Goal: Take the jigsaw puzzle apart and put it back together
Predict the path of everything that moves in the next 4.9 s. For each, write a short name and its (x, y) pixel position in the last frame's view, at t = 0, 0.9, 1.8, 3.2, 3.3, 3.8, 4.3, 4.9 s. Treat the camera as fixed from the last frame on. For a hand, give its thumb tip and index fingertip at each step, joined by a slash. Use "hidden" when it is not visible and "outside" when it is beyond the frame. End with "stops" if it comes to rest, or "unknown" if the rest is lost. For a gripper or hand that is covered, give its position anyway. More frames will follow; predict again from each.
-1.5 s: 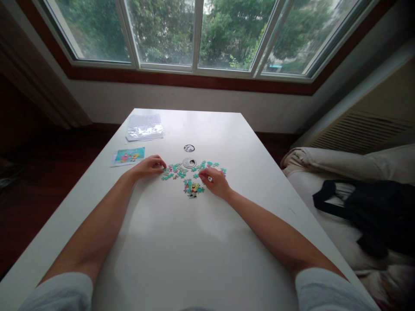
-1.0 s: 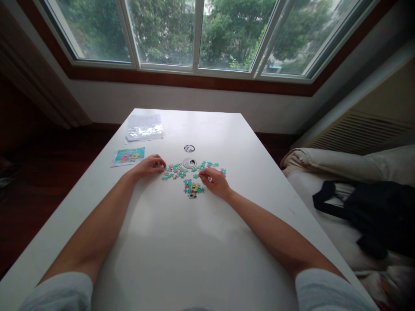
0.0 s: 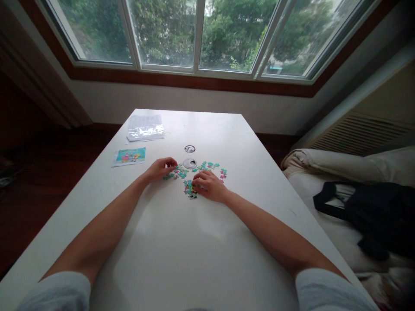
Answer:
small jigsaw piece: (175, 167) (189, 176) (189, 178) hidden hidden hidden hidden hidden
left hand: (176, 169)/(176, 167) (187, 176)/(189, 177) (189, 178)/(190, 179) (191, 179)/(191, 181) (191, 179)/(191, 180) (190, 187)/(192, 185) (191, 192)/(195, 185) (191, 189)/(194, 185)
right hand: (194, 188)/(192, 186) (194, 191)/(191, 187) (193, 191)/(191, 187) (205, 175)/(204, 174) (205, 175)/(204, 174) (206, 175)/(203, 173) (206, 177)/(205, 176) (207, 176)/(205, 177)

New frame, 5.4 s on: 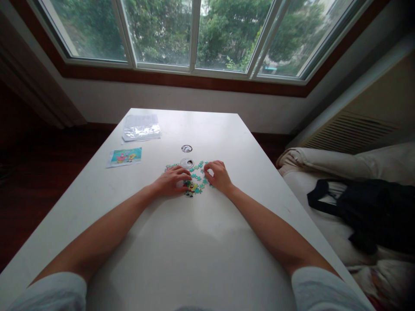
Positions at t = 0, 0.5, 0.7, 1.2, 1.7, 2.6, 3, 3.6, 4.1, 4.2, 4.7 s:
small jigsaw piece: hidden hidden hidden (201, 172) (199, 178) (198, 178) (198, 178) (194, 180) stops
left hand: (188, 189)/(192, 183) (189, 187)/(192, 182) (188, 185)/(192, 182) stops
right hand: (206, 171)/(205, 172) (206, 170)/(204, 171) (206, 169)/(203, 170) (201, 173)/(200, 172) (198, 177)/(200, 179) (197, 177)/(200, 179) (197, 178)/(199, 178) (196, 181)/(197, 181) stops

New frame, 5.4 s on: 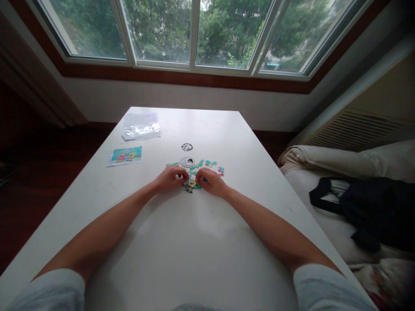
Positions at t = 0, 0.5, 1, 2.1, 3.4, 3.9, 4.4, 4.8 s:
small jigsaw piece: (187, 179) (188, 183) stops
left hand: (185, 180)/(188, 181) (185, 185)/(187, 186) (182, 188)/(185, 190) stops

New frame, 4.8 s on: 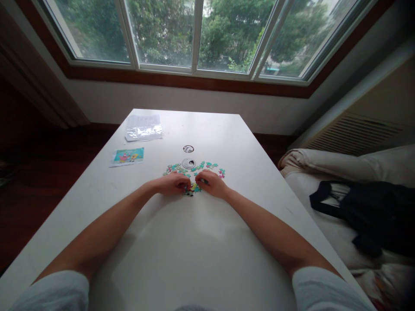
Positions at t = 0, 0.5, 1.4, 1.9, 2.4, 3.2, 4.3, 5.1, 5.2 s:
left hand: (183, 190)/(188, 191) (182, 191)/(188, 191) (181, 191)/(188, 191) (182, 190)/(187, 191) (184, 190)/(188, 191) (186, 193)/(187, 192) (183, 191)/(188, 192) (179, 168)/(180, 168) (176, 167)/(178, 166)
right hand: (199, 182)/(197, 183) (199, 182)/(197, 183) (199, 182)/(197, 183) (199, 182)/(197, 183) (200, 181)/(198, 182) (200, 181)/(198, 182) (200, 181)/(198, 182) (208, 171)/(206, 171) (209, 169)/(208, 170)

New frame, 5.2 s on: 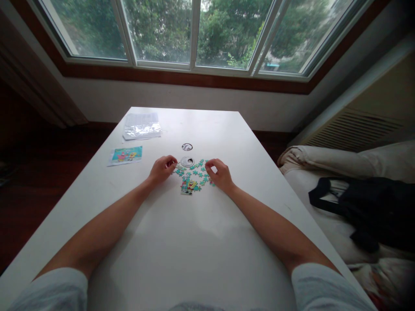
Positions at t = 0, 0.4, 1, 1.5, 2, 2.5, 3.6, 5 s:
left hand: (175, 165)/(176, 164) (170, 161)/(172, 162) (165, 159)/(167, 159) (164, 158)/(166, 158) (164, 161)/(163, 162) (168, 167)/(166, 169) (167, 167)/(167, 168) (180, 164)/(176, 163)
right hand: (208, 167)/(206, 168) (216, 163)/(216, 165) (213, 176)/(215, 177) (207, 171)/(209, 173) (211, 164)/(214, 168) (209, 165)/(213, 169) (208, 166)/(211, 171) (198, 180)/(194, 178)

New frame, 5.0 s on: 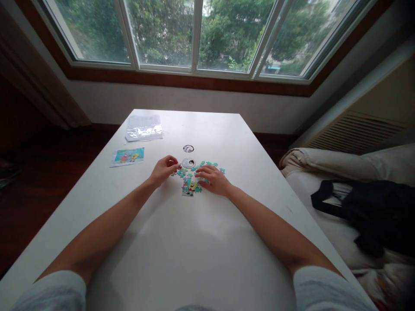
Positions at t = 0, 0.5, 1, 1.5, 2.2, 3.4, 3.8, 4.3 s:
partly assembled jigsaw section: (190, 187) (193, 187) (196, 187) stops
small jigsaw piece: (180, 166) (181, 169) (183, 173) (186, 174) (189, 179) (191, 178) (188, 175) (188, 173)
left hand: (182, 166)/(178, 165) (182, 169)/(182, 167) (185, 172)/(183, 171) (187, 174)/(186, 172) (187, 181)/(189, 181) (188, 179)/(193, 179) (189, 176)/(188, 176) (188, 174)/(190, 173)

